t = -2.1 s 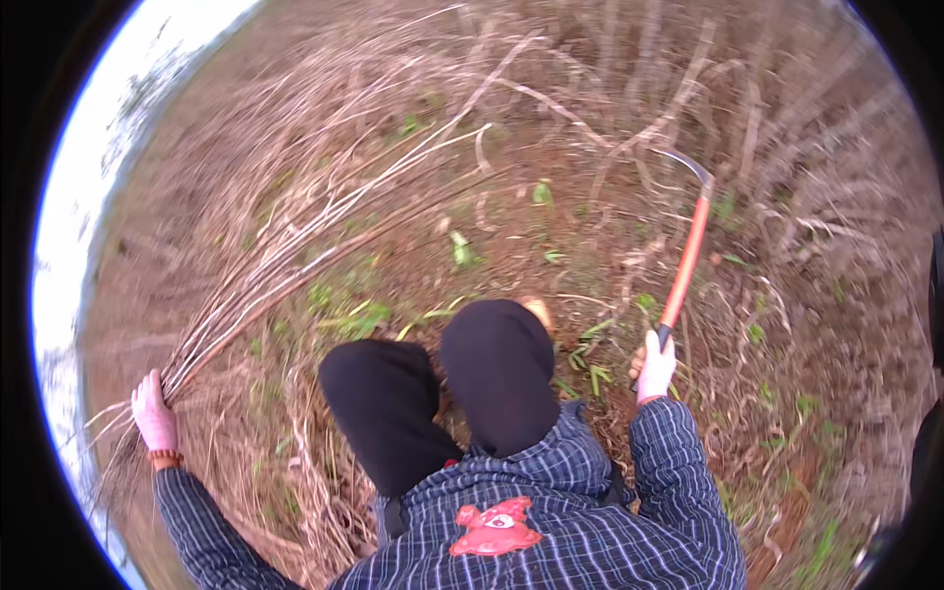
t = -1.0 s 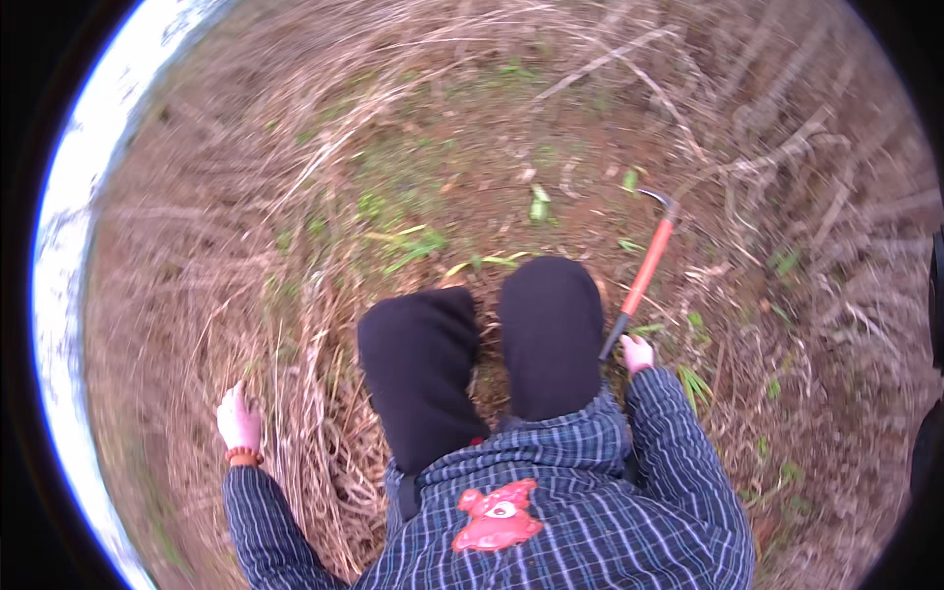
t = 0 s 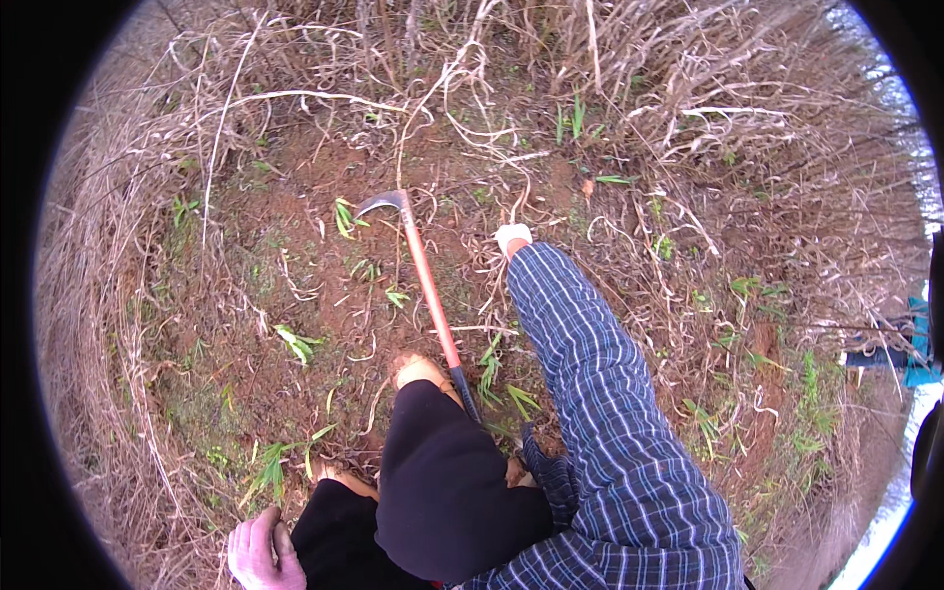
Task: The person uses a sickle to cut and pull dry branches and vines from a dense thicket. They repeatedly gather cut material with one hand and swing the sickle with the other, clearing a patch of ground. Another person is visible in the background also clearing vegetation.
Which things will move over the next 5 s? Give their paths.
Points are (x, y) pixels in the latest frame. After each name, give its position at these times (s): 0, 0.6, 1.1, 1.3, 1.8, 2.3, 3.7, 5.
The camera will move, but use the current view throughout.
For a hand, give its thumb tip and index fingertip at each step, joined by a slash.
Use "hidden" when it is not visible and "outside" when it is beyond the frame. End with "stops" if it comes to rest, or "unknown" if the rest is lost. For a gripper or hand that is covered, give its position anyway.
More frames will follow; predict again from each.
sickle with orange handle: (428, 288) (428, 288) (428, 288) (428, 288) (428, 288) (428, 288) (653, 276) (490, 350)
small bunch of thin twigs: (519, 204) (519, 225) (522, 226) (528, 239) (510, 116) (199, 485) (332, 396) (325, 392)
left hand: (276, 532)/(272, 507) (286, 517)/(286, 492) (290, 503)/(292, 481) (292, 494)/(293, 472) (295, 508)/(296, 485) (221, 466)/(249, 446) (358, 407)/(363, 394) (380, 384)/(372, 392)
right hand: (491, 237)/(503, 239) (516, 243)/(518, 252) (513, 249)/(513, 263) (520, 265)/(518, 280) (492, 174)/(486, 169) (282, 498)/(261, 463) (638, 368)/(630, 373) (562, 420)/(558, 414)

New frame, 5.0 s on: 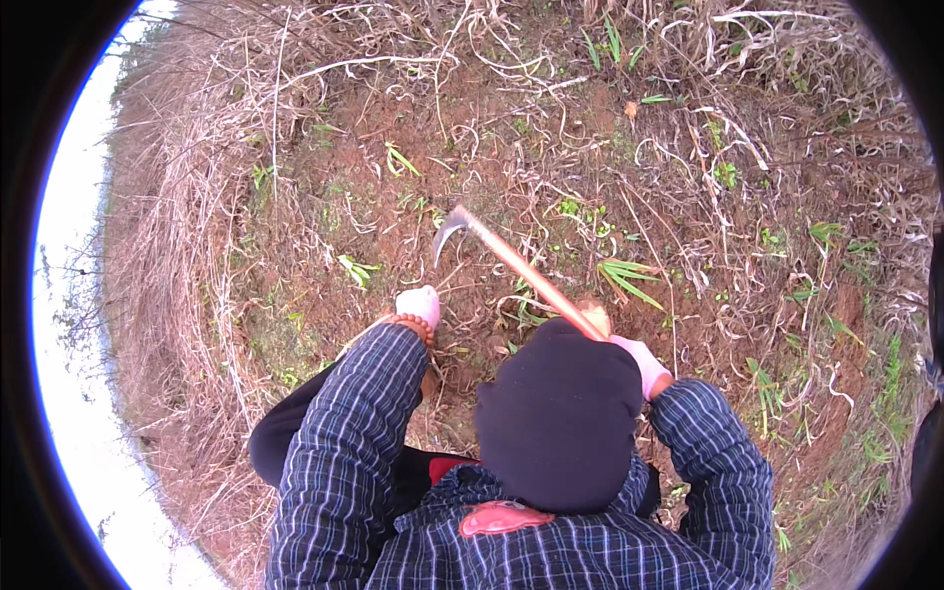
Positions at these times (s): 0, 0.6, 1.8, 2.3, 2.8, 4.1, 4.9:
sickle with orange handle: (528, 274) (652, 234) (695, 293) (638, 232) (620, 259) (216, 184) (291, 148)
small bunch of thin twigs: (386, 317) (399, 257) (473, 168) (260, 265) (329, 567) hidden hidden
left hand: (439, 311)/(432, 319) (446, 264)/(440, 261) (499, 180)/(493, 182) (285, 241)/(277, 237) (332, 572)/(321, 569) (519, 411)/(509, 398) (469, 351)/(466, 347)
right hand: (596, 355)/(598, 350) (670, 351)/(669, 360) (678, 399)/(678, 403) (641, 325)/(635, 326) (605, 314)/(593, 330) (243, 385)/(275, 422) (282, 188)/(279, 199)

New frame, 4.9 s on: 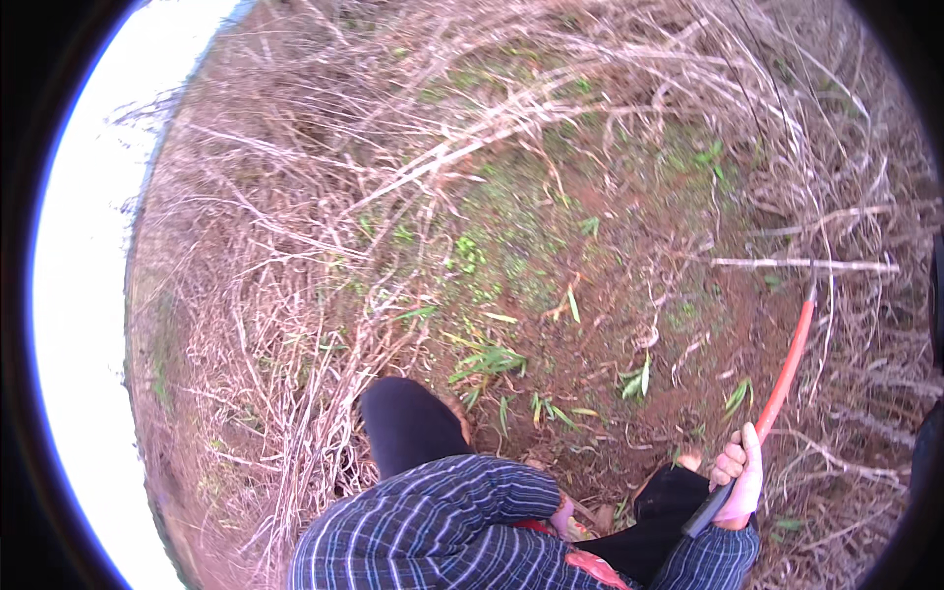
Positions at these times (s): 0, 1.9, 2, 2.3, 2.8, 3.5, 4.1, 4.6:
sickle with orange handle: (783, 383) (717, 404) (693, 414) (671, 450) (818, 500) (837, 350) (792, 404) (745, 451)
bunch of pale dry stalks with curly leaves: (804, 264) (804, 264) (804, 264) (804, 264) (804, 264) (809, 266) (826, 261) (781, 254)
left hand: (578, 508)/(577, 493) (623, 350)/(610, 348) (628, 349)/(616, 347) (636, 349)/(626, 346) (766, 233)/(754, 219) (718, 326)/(733, 314) (783, 313)/(808, 308) (742, 289)/(768, 274)
right hand: (753, 426)/(744, 437) (706, 456)/(705, 450) (676, 472)/(692, 446) (655, 494)/(679, 467) (756, 559)/(791, 531) (796, 382)/(819, 378) (733, 471)/(764, 458) (682, 520)/(706, 505)

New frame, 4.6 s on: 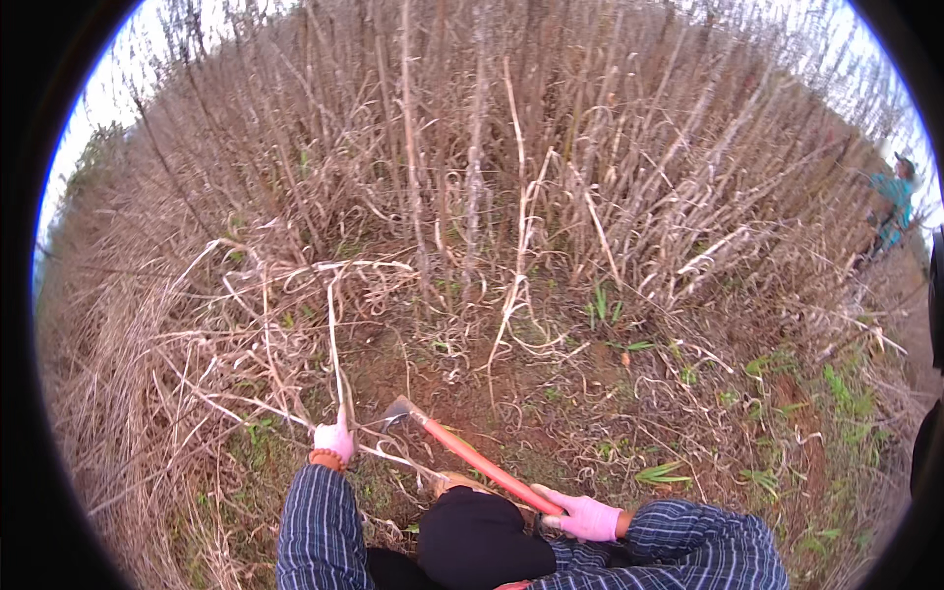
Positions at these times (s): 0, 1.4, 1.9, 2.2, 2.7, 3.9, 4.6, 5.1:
sickle with orange handle: (475, 459) (418, 316) (387, 283) (322, 281) (372, 370) (400, 360) (422, 348) (257, 324)
bunch of pale dry stalks with curly leaves: (336, 361) (281, 466) outside (221, 501) (263, 363) (301, 504) (305, 583) (273, 493)
left hand: (349, 432)/(337, 402) (262, 588)/outside outside (216, 515)/(210, 509) (218, 353)/(243, 302) (269, 533)/(263, 512) outside (241, 495)/(237, 484)
right hand: (546, 521)/(540, 483) (446, 382)/(453, 348) (392, 348)/(405, 315) (350, 359)/(358, 314) (443, 465)/(438, 411) (424, 407)/(427, 383) (483, 432)/(486, 393) (292, 372)/(293, 338)

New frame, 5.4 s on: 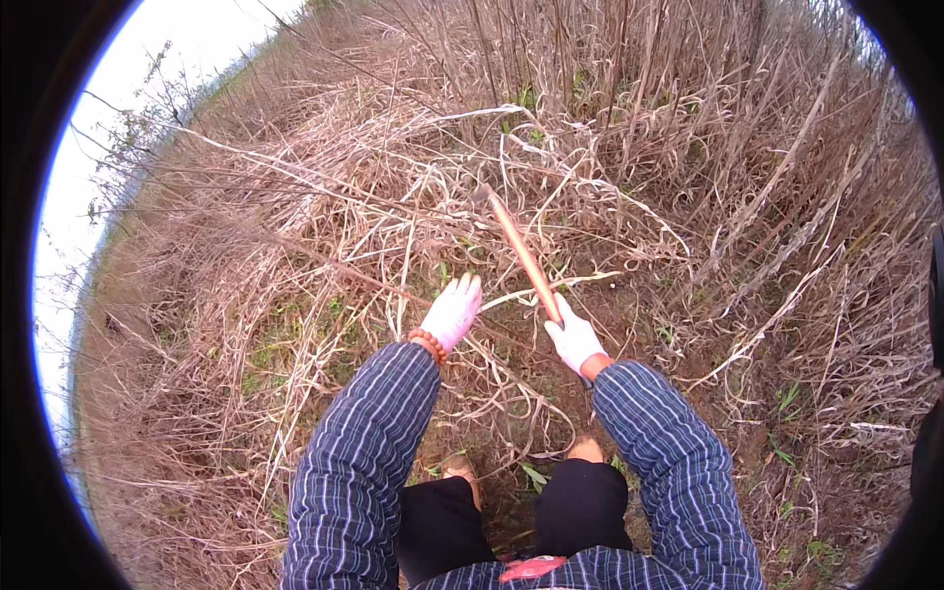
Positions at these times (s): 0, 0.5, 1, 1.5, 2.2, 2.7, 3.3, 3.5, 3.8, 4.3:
sickle with orange handle: (522, 255) (553, 334) (556, 241) (625, 348) (539, 229) (599, 371) (610, 375) (564, 343) (538, 419) (624, 374)
bunch of pale dry stalks with curly leaves: (465, 310) (459, 288) (466, 316) (485, 312) (477, 354) (464, 349) (443, 450) (449, 442) (437, 422) (490, 408)
left hand: (466, 308)/(474, 290) (466, 314)/(487, 267) (473, 323)/(476, 312) (474, 324)/(477, 320) (478, 351)/(480, 344) (470, 360)/(471, 357) (407, 448)/(407, 447) (406, 443)/(407, 437) (424, 423)/(444, 391) (468, 430)/(498, 379)
right hand: (548, 326)/(560, 295) (599, 430)/(608, 388) (583, 298)/(590, 269) (638, 422)/(652, 392) (561, 286)/(570, 261) (623, 436)/(633, 406) (625, 464)/(642, 433) (590, 416)/(601, 386) (590, 474)/(588, 441) (625, 468)/(644, 438)

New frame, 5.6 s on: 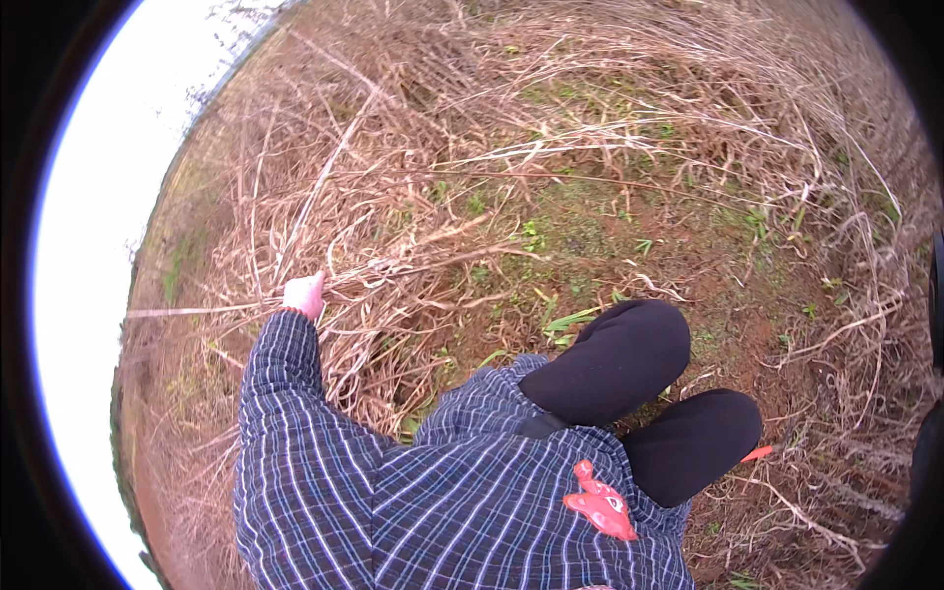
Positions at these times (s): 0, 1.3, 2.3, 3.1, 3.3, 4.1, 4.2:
sickle with orange handle: (757, 453) (778, 472) (706, 121) (706, 288) (700, 298) (727, 181) (737, 217)
bunch of pale dry stalks with curly leaves: (361, 280) (354, 328) hidden hidden hidden hidden hidden
tangled bunch of dry grass stems: (568, 145) (568, 145) (568, 145) (630, 219) (655, 220) (652, 241) (649, 230)
left hand: (314, 293)/(317, 282) (298, 378)/(291, 371) (555, 279)/(552, 269) (571, 259)/(580, 230) (630, 266)/(635, 217) (621, 259)/(618, 255) (614, 244)/(612, 240)
right hand: (663, 482)/(658, 479) (648, 443)/(651, 440) (708, 194)/(724, 188) (693, 376)/(714, 364) (683, 395)/(704, 383) (734, 249)/(749, 239) (736, 285)/(752, 276)

